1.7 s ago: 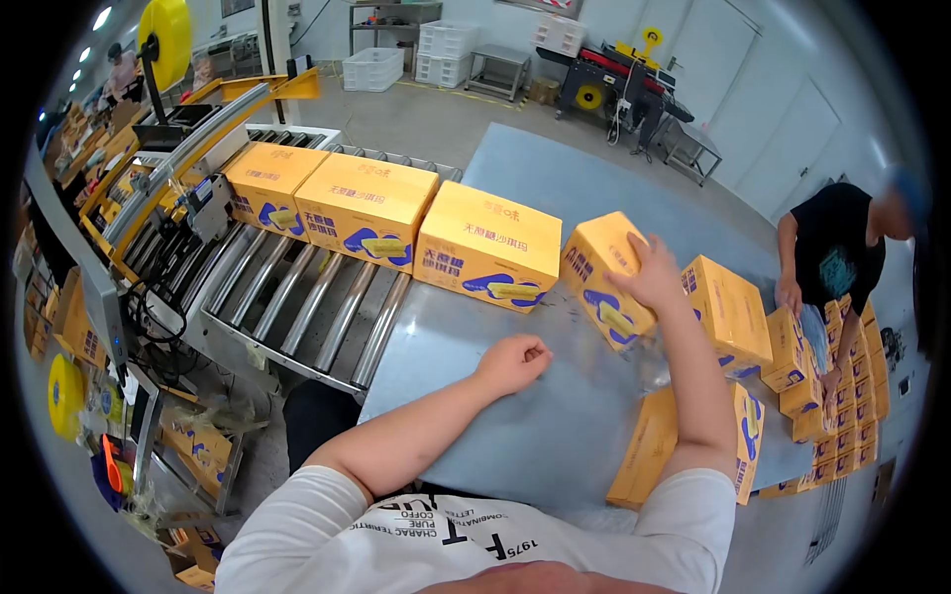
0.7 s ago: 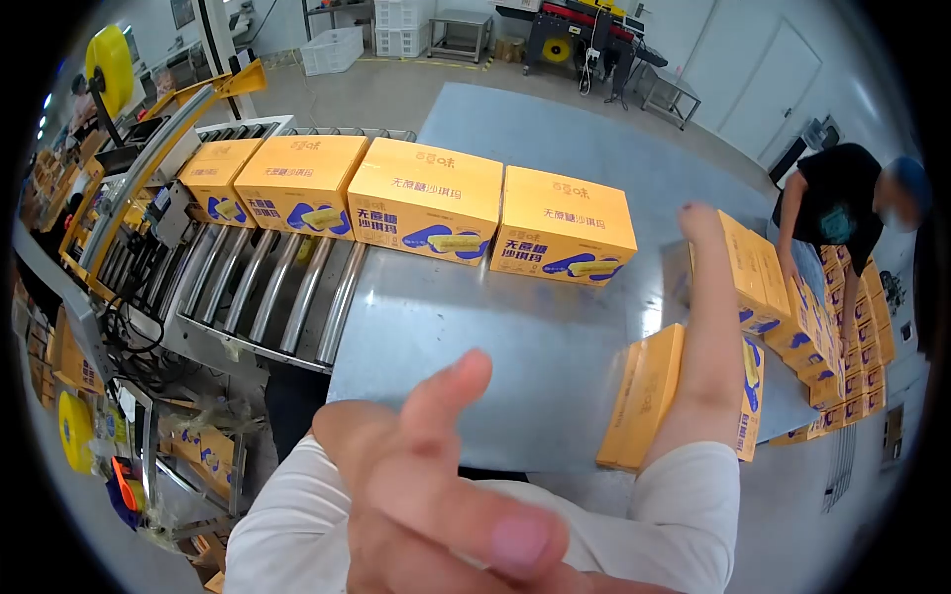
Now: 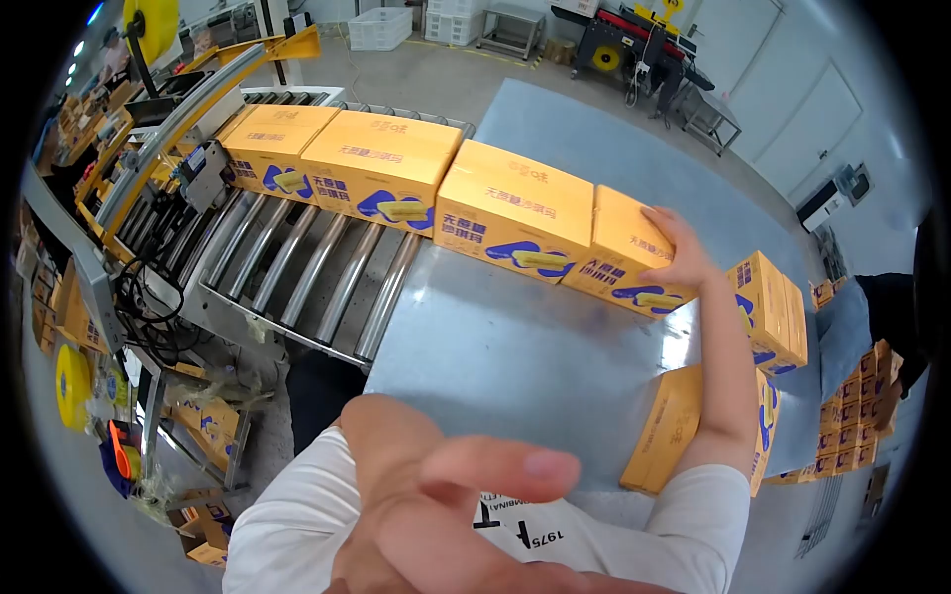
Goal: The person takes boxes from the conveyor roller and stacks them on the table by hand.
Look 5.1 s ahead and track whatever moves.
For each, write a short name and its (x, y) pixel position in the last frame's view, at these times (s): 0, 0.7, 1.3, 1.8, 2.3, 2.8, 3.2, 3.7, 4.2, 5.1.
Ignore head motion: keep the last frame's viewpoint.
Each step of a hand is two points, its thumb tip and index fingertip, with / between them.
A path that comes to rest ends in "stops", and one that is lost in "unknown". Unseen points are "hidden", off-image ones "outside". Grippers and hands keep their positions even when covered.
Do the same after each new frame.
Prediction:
yellow snack carton: (632, 255) (723, 274) (782, 308) (782, 308) (782, 308) (782, 308) (782, 308) (782, 308) (782, 308) hidden
yellow snack carton: (513, 211) (513, 211) (622, 248) (620, 249) (652, 259) (733, 270) (739, 266) (766, 290) (774, 288) (774, 288)
yellow snack carton: (379, 168) (379, 168) (379, 168) (379, 168) (379, 168) (379, 168) (379, 168) (379, 168) (744, 272) (754, 262)
yellow snack carton: (275, 148) (275, 148) (275, 148) (275, 148) (275, 148) (275, 148) (275, 148) (275, 148) (275, 148) (646, 203)
right hand: (645, 276)/(645, 211) (667, 234)/(681, 222) (643, 250)/(658, 210) (644, 250)/(656, 209) (651, 267)/(661, 210) (686, 238)/(725, 204) (721, 278)/(757, 254) (709, 227)/(725, 211) (682, 279)/(689, 206) (588, 183)/(635, 143)

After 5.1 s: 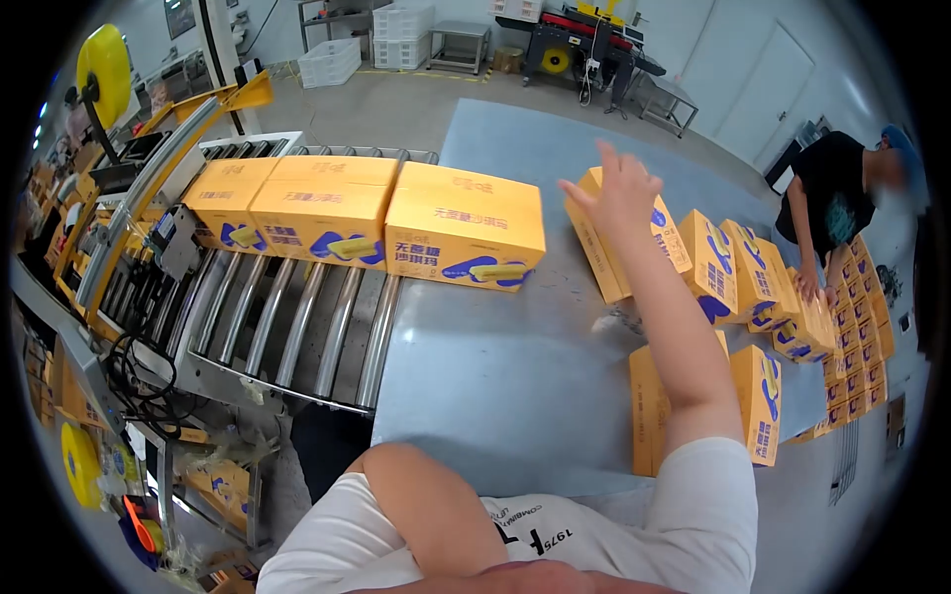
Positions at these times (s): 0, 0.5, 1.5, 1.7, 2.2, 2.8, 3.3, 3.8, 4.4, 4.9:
yellow snack carton: (624, 233) (759, 289) stops
yellow snack carton: (465, 226) (555, 241) (590, 239) (600, 236) (661, 275) (734, 267) stops
yellow snack carton: (324, 211) (324, 211) (324, 211) (324, 211) (324, 211) (585, 239) (616, 159) (647, 194) (688, 221) (749, 276)
yellow snack carton: (230, 203) (230, 203) (230, 203) (230, 203) (230, 203) (230, 203) (230, 203) (230, 203) (230, 203) (715, 409)
left hand: outside outside outside outside outside outside outside outside outside (656, 416)/(649, 360)
right hand: (558, 198)/(598, 149) (563, 268)/(554, 191) (565, 201)/(582, 158) (577, 203)/(595, 157) (635, 209)/(628, 191) (562, 265)/(550, 187) (651, 184)/(673, 132) (668, 204)/(662, 144) (676, 243)/(682, 210) (724, 324)/(722, 302)

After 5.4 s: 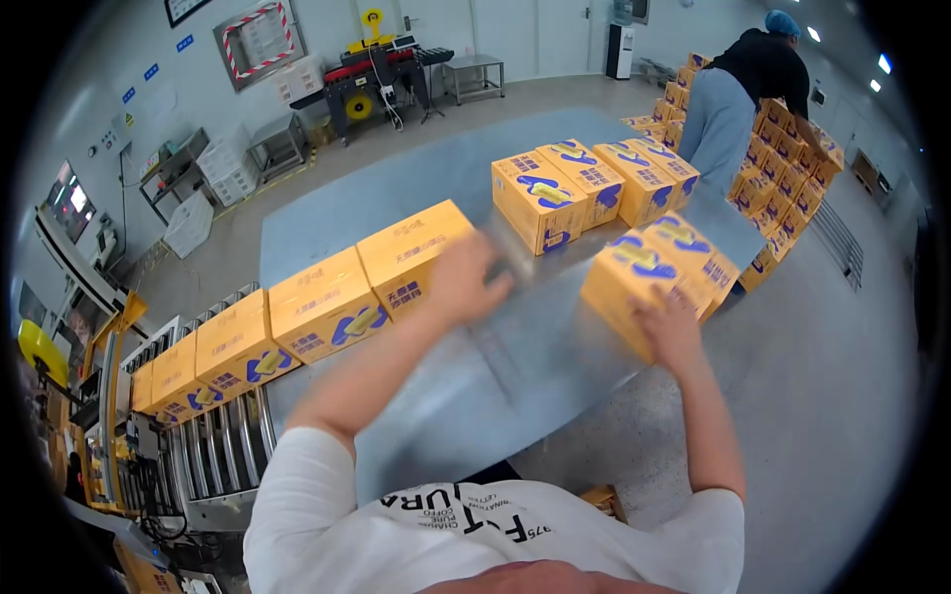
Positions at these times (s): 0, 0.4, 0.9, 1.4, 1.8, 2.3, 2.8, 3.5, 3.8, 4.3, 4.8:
yellow snack carton: (694, 260) (728, 226) stops
yellow snack carton: (639, 293) (699, 245) stops
yellow snack carton: (419, 255) (517, 295) (637, 279) (657, 263) stops
yellow snack carton: (324, 304) (324, 304) (367, 292) (565, 312) (573, 306) (594, 295) (606, 290) stops
yellow snack carton: (241, 345) (241, 345) (241, 345) (294, 326) (441, 370) (500, 363) (500, 363) (529, 347) (539, 345) (551, 344) (559, 346)
yellow snack carton: (178, 379) (178, 379) (178, 379) (178, 379) (178, 379) (312, 367) (476, 370) stops
yellow snack carton: hidden (151, 394) (151, 394) (151, 394) (151, 394) (151, 394) (213, 365) (392, 389) stops
yellow snack carton: hidden hidden hidden hidden (144, 398) (144, 398) (144, 398) (144, 398) (218, 360) (278, 418) (322, 429)
left hand: (509, 284)/(500, 257) (529, 332)/(527, 268) (354, 272)/(324, 266) (308, 286)/(290, 277) (387, 375)/(389, 344) (327, 357)/(293, 332) (187, 344)/(172, 347) (287, 390)/(269, 361) (198, 338)/(184, 334) (224, 406)/(229, 385) (279, 430)/(302, 411)
right hand: (647, 328)/(639, 316) (616, 383)/(635, 355) (674, 316)/(696, 305) (591, 363)/(611, 326) (579, 378)/(596, 341) (619, 368)/(615, 343) (628, 362)/(620, 343) (629, 361)/(620, 342) (627, 364)/(621, 341) (621, 365)/(624, 343) (629, 358)/(640, 346)

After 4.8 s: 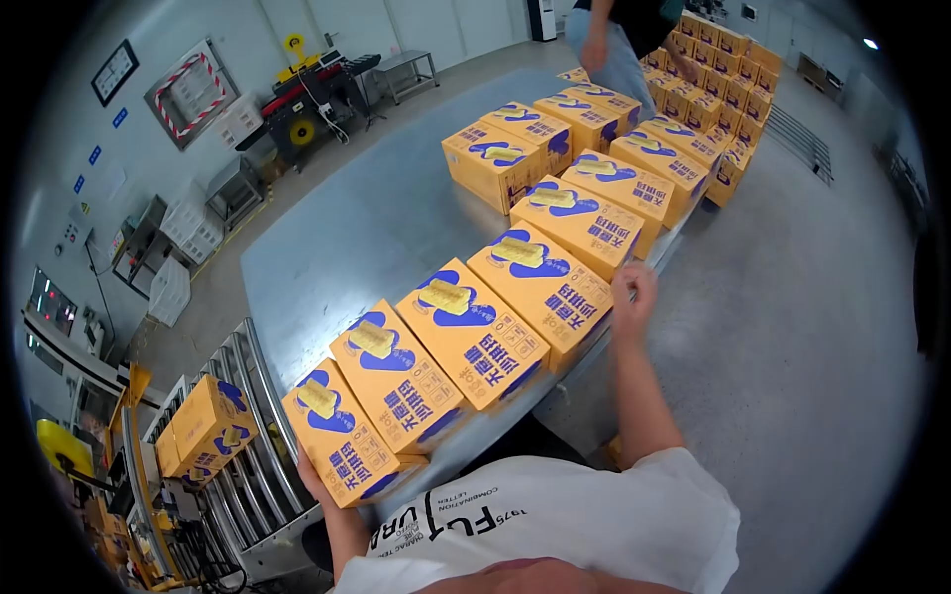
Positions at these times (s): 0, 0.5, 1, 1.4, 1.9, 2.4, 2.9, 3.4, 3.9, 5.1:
yellow snack carton: (471, 334) (471, 332) (478, 329) (494, 310) (499, 302) (508, 290) stops
yellow snack carton: (395, 376) (398, 377) (405, 375) (421, 356) (424, 347) (399, 365) stops
yellow snack carton: (339, 431) (341, 432) (343, 433) (336, 428) (339, 428) (345, 423) (358, 414) (366, 412) stops
yellow snack carton: (212, 420) (212, 420) (212, 420) (212, 420) (212, 420) (212, 420) (212, 420) (272, 343) (303, 317) (453, 171)
left hand: (300, 445)/(317, 421) (322, 481)/(333, 455) (334, 482)/(338, 454) (340, 465)/(324, 426) (336, 456)/(332, 432) (342, 457)/(334, 434) (346, 455)/(338, 432) (297, 411)/(302, 399) (306, 387)/(313, 382) (311, 383)/(321, 382)
right hand: (613, 283)/(621, 269) (616, 247)/(638, 229) (627, 230)/(638, 211) (635, 227)/(645, 209) (622, 213)/(641, 199) (318, 246)/(311, 228) (333, 306)/(326, 294) (332, 271)/(333, 266) (314, 286)/(314, 258) (301, 291)/(302, 270)

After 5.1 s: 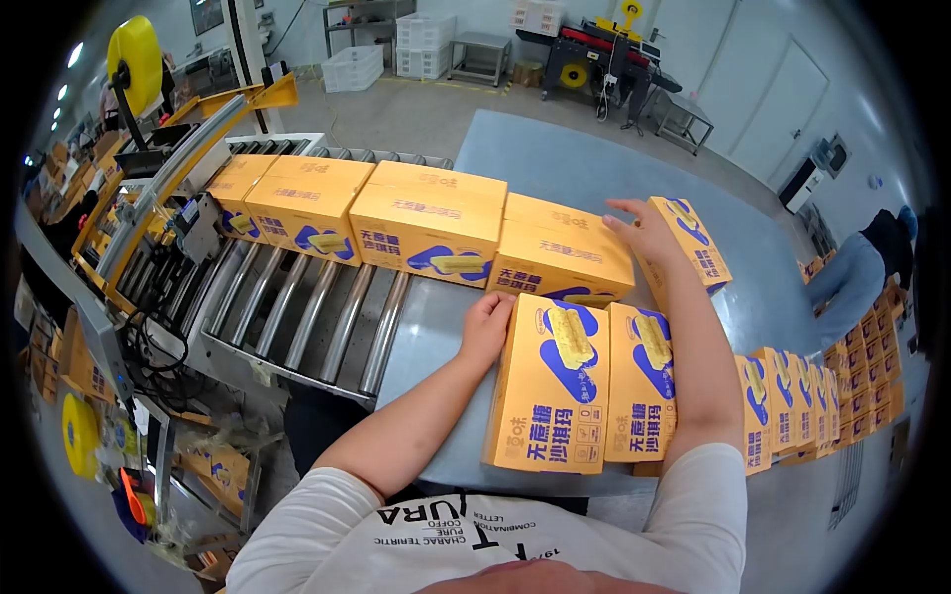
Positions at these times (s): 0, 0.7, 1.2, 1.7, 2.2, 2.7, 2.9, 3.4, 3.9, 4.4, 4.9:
yellow snack carton: (562, 252) (603, 253) (601, 246) (695, 264) (784, 280) stops
yellow snack carton: (428, 223) (428, 223) (428, 223) (428, 223) (667, 265) (744, 254) (743, 275) (761, 266) stops
yellow snack carton: (308, 205) (308, 205) (308, 205) (308, 205) (308, 205) (308, 205) (308, 205) (635, 267) (617, 263) (608, 260) (717, 222)
yellow snack carton: (241, 193) (241, 193) (241, 193) (241, 193) (241, 193) (241, 193) (241, 193) (241, 193) (241, 193) (241, 193) (596, 253)
right hand: (606, 224)/(611, 206) (585, 280)/(577, 215) (609, 249)/(592, 218) (676, 256)/(683, 231) (603, 259)/(613, 213) (603, 252)/(625, 192) (655, 244)/(647, 230) (628, 224)/(634, 220) (617, 225)/(622, 220) (619, 224)/(622, 221) (622, 226)/(632, 224)

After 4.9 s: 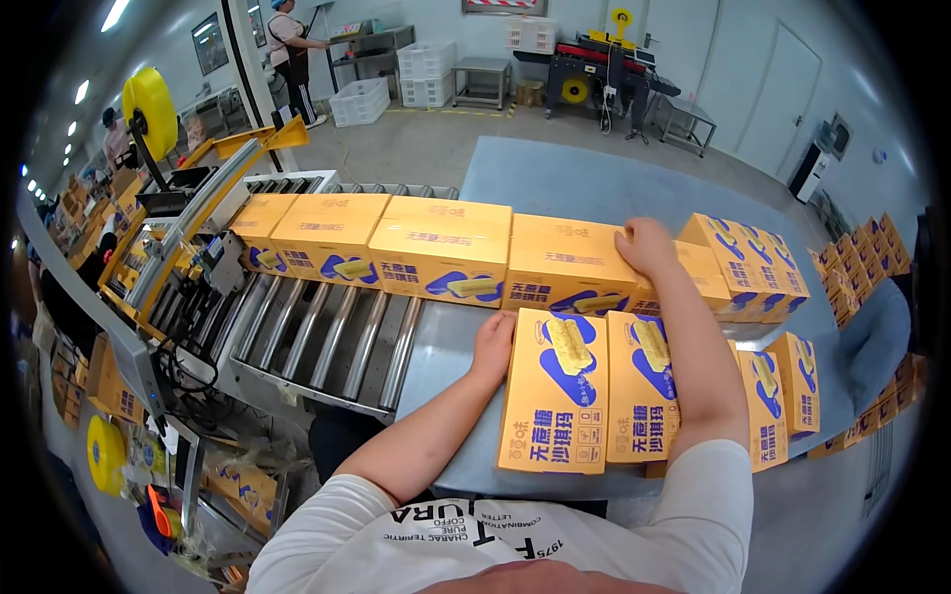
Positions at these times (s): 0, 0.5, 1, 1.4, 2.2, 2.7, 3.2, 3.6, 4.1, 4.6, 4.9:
yellow snack carton: (580, 264) (587, 261) (673, 266) (675, 232) (783, 303) stops
yellow snack carton: (441, 248) (441, 248) (441, 248) (441, 248) (441, 248) (576, 239) (661, 265) (713, 275) (745, 280) stops
yellow snack carton: (330, 238) (330, 238) (330, 238) (330, 238) (330, 238) (330, 238) (330, 238) (330, 238) (618, 264) (681, 253) (708, 258)
right hand: (618, 237)/(628, 233) (633, 298)/(630, 226) (667, 278)/(663, 217) (654, 265)/(654, 204) (619, 222)/(637, 187) (590, 271)/(593, 204) (636, 262)/(630, 248) (702, 259)/(699, 246) (598, 292)/(589, 227) (667, 245)/(659, 222) (688, 252)/(685, 227)

